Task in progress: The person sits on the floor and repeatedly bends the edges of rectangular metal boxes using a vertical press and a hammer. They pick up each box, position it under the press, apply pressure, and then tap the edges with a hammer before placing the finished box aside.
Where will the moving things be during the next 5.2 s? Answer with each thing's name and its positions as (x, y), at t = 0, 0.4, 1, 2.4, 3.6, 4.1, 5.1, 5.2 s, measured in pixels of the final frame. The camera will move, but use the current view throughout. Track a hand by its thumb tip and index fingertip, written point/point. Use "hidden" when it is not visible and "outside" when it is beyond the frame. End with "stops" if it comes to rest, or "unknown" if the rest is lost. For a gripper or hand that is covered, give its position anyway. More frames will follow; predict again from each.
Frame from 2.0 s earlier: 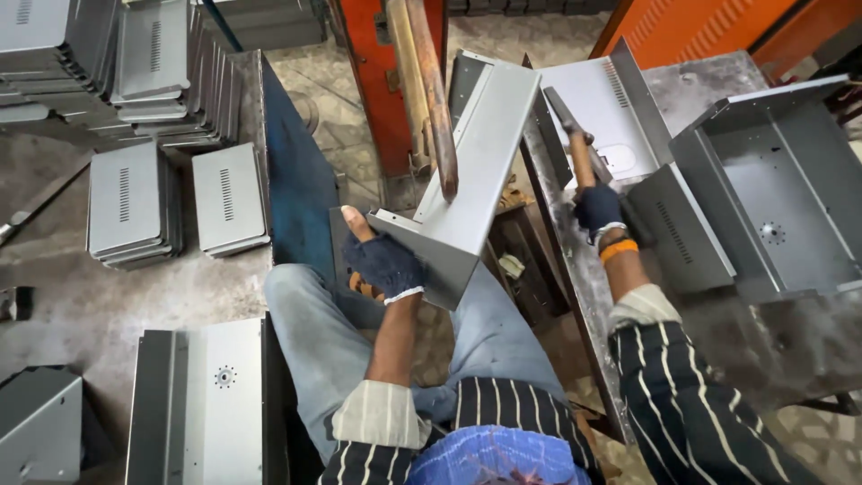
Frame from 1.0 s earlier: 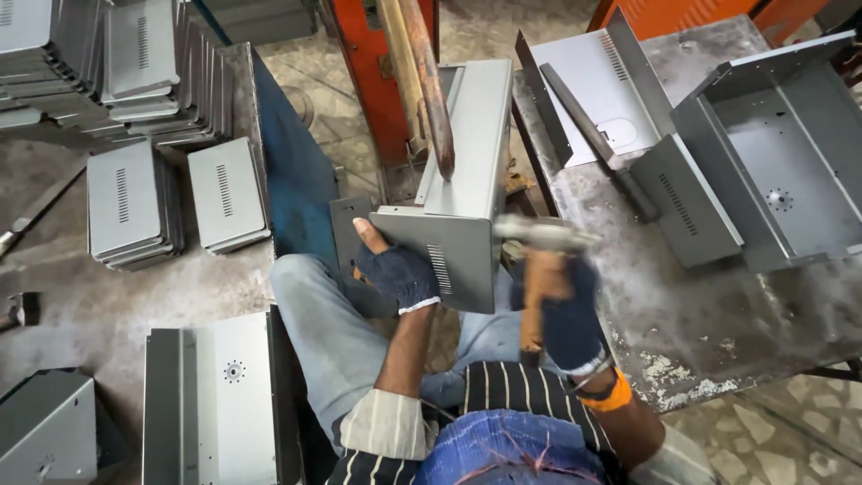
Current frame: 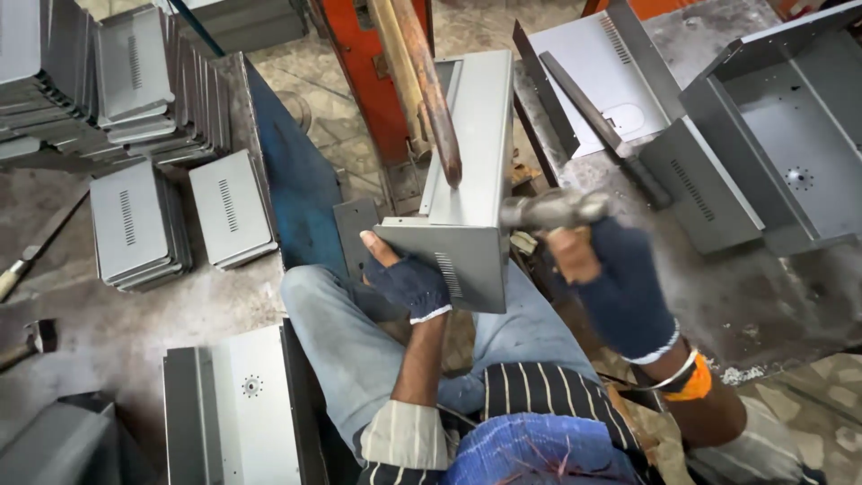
grey sheet-metal box with vented ends: (461, 182) (458, 176) (485, 196) (566, 127) (554, 107) (542, 208) (319, 171) (320, 167)
wooden-handled hammer: (563, 242) (603, 213) hidden hidden hidden hidden (575, 143) (575, 143)
left hand: (360, 237)/(398, 231) (369, 242)/(400, 237) (381, 174)/(378, 148) (449, 208)/(417, 149) (387, 160)/(423, 136) (335, 233)/(370, 206) (400, 135)/(380, 154) (397, 143)/(380, 149)
right hand: (560, 229)/(547, 215) (588, 179)/(586, 186) (542, 134)/(541, 108) (492, 142)/(507, 137) (473, 109)/(501, 118) (484, 168)/(499, 172) (455, 206)/(458, 130) (455, 206)/(455, 134)

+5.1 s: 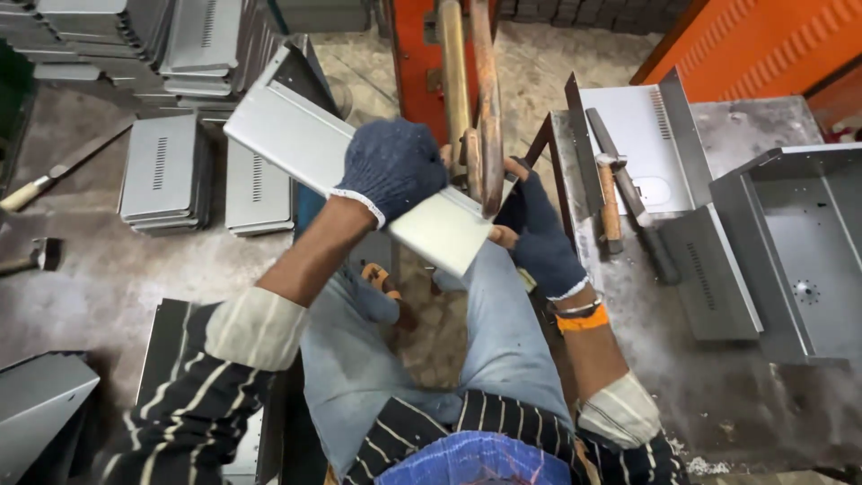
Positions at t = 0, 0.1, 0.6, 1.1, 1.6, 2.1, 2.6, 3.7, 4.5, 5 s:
grey sheet-metal box with vented ends: (366, 168) (367, 165) (364, 160) (366, 164) (374, 159) (383, 149) (379, 142) (649, 353) outside (752, 237)
left hand: (450, 153)/(426, 166) (445, 159)/(427, 160) (444, 161)/(426, 161) (445, 165)/(429, 162) (448, 154)/(434, 157) (462, 141)/(446, 138) (460, 144)/(447, 146) (766, 387)/(731, 365) (584, 279)/(582, 272) (340, 275)/(326, 251)
right hand: (485, 231)/(507, 161) (485, 231)/(501, 163) (485, 233)/(503, 178) (490, 235)/(502, 181) (504, 202)/(509, 171) (523, 178)/(521, 154) (518, 186)/(516, 166) (792, 240)/(776, 249) (788, 220)/(828, 204) (361, 320)/(364, 313)

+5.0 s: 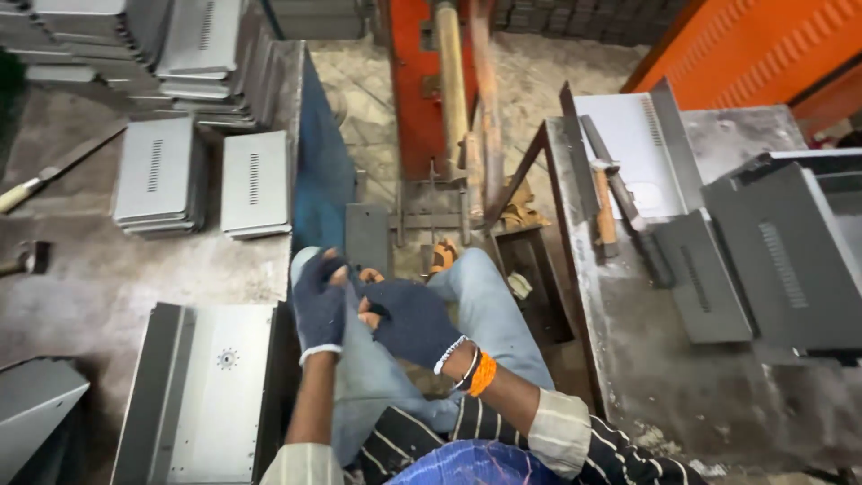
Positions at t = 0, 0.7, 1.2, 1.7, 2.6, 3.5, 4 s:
grey sheet-metal box body with ring of holes: (205, 393) (140, 389) (120, 170) (663, 215) (532, 173) (544, 171) (539, 197)
small grey vented end panel: (255, 179) (255, 179) (255, 179) (255, 179) (250, 174) (276, 152) (411, 257)
left hand: (343, 276)/(330, 253) (267, 330)/(242, 325) (268, 223)/(147, 211) (574, 277)/(564, 277) (270, 191)/(237, 180) (255, 187)/(260, 192) (406, 267)/(432, 286)
right hand: (365, 320)/(368, 313) (302, 326)/(243, 302) (322, 247)/(469, 122) (585, 277)/(571, 272) (506, 268)/(506, 257) (494, 292)/(499, 268) (500, 283)/(502, 266)

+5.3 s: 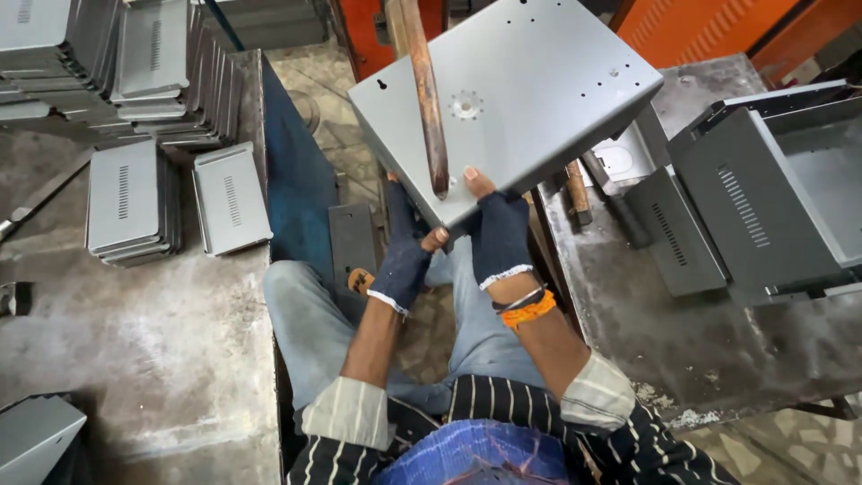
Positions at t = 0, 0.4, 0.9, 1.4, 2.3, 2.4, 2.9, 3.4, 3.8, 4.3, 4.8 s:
grey sheet-metal box body with ring of holes: (505, 110) (510, 126) (502, 128) (503, 137) (503, 125) (500, 115) (501, 97) (501, 90) (502, 90) (483, 104) (478, 134)
small grey vented end panel: (393, 168) (391, 212) (321, 219) (394, 220) (393, 188) (389, 176) (387, 149) (383, 142) (382, 136) (367, 175) (453, 225)
left hand: (447, 234)/(392, 172) (434, 250)/(434, 240) (376, 245)/(389, 233) (374, 213)/(409, 233) (453, 245)/(392, 192) (455, 242)/(392, 182) (454, 229)/(388, 157) (450, 224)/(388, 145) (448, 222)/(387, 147) (435, 231)/(369, 173) (379, 202)/(391, 171)
right hand: (470, 178)/(469, 177) (475, 198)/(474, 186) (481, 204)/(476, 194) (489, 214)/(481, 204) (480, 199)/(478, 184) (473, 187)/(472, 179) (473, 176)/(471, 167) (472, 167)/(467, 162) (473, 170)/(465, 164) (471, 184)/(475, 160) (555, 179)/(550, 151)

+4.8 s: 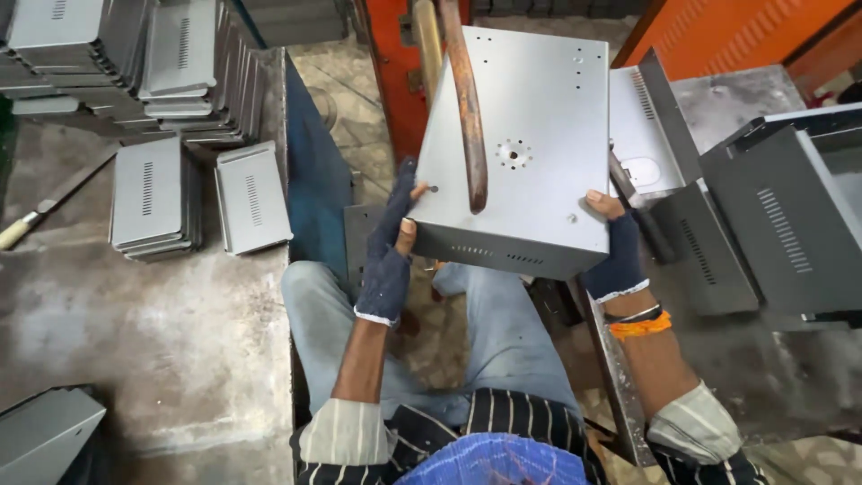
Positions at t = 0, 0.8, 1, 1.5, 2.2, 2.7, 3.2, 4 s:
grey sheet-metal box body with ring of holes: (515, 148) (521, 124) (526, 122) (523, 114) (525, 116) (534, 115) (517, 110) (491, 120)
small grey vented end panel: (504, 255) (524, 229) (526, 229) (525, 222) (528, 223) (548, 225) (525, 225) (490, 238)
left hand: (412, 218)/(423, 185) (434, 210)/(440, 195) (435, 213)/(441, 203) (440, 207)/(446, 188) (447, 218)/(447, 194) (475, 232)/(457, 189) (437, 226)/(419, 188) (391, 228)/(390, 197)
right hand: (591, 197)/(584, 166) (606, 168)/(586, 167) (607, 171)/(584, 168) (606, 158)/(582, 158) (613, 157)/(581, 155) (627, 150)/(591, 143) (597, 162)/(577, 150) (568, 181)/(564, 146)

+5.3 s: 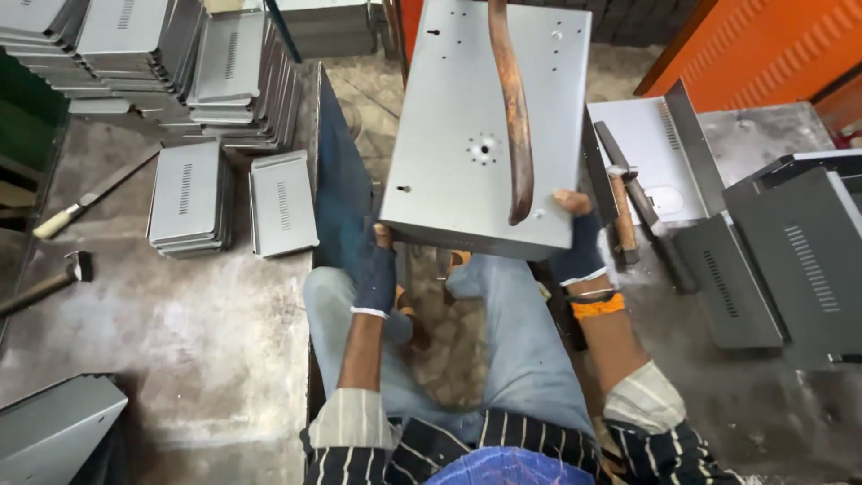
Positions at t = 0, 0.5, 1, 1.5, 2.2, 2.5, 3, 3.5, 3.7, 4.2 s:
grey sheet-metal box body with ring of holes: (485, 132) (463, 139) (554, 160) (538, 249) (607, 179) (610, 191) (607, 186) (604, 182) (607, 182) (604, 189)
small grey vented end panel: (471, 242) (450, 254) (538, 267) (463, 250) (482, 232) (482, 240) stops
left hand: (380, 227)/(391, 222) (360, 233)/(374, 250) (451, 235)/(446, 205) (486, 199)/(448, 171) (491, 241)/(469, 170) (490, 245)/(473, 180) (492, 246)/(479, 190) (492, 243)/(473, 188) stops
right hand: (571, 194)/(559, 192) (544, 203)/(533, 198) (585, 250)/(574, 237) (544, 197)/(552, 180) (526, 165)/(554, 183) (534, 172)/(554, 193) (534, 172)/(553, 195) (533, 177)/(557, 192) stops

